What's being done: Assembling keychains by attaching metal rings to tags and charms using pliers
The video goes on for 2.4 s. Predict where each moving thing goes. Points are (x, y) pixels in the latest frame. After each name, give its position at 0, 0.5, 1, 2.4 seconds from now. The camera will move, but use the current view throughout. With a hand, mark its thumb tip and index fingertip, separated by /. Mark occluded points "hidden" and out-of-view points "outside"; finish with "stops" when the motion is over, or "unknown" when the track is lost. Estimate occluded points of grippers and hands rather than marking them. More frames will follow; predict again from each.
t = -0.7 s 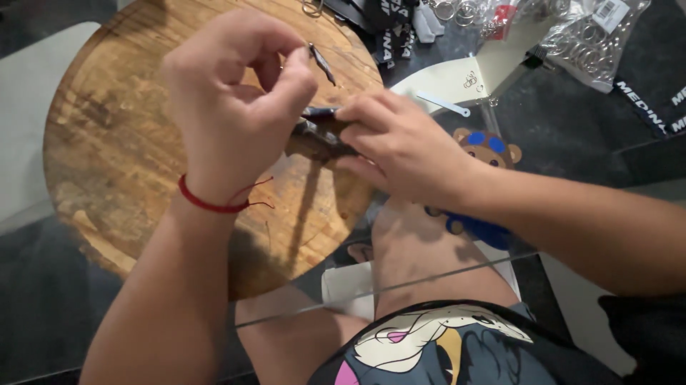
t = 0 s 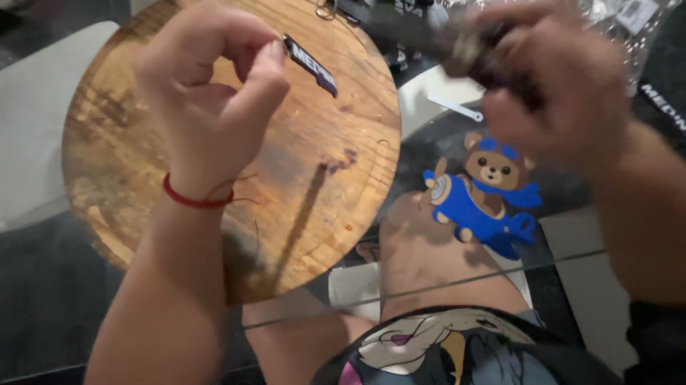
black MEDINA keychain tag: (312, 66) (356, 114) (371, 120) (378, 101)
needle-nose pliers: (463, 47) (439, 74) (444, 71) (453, 65)
left hand: (273, 40)/(275, 63) (320, 91)/(325, 101) (331, 92)/(329, 113) (332, 67)/(334, 70)
right hand: (497, 90)/(509, 72) (466, 116)/(513, 88) (458, 109)/(516, 91) (463, 100)/(532, 97)

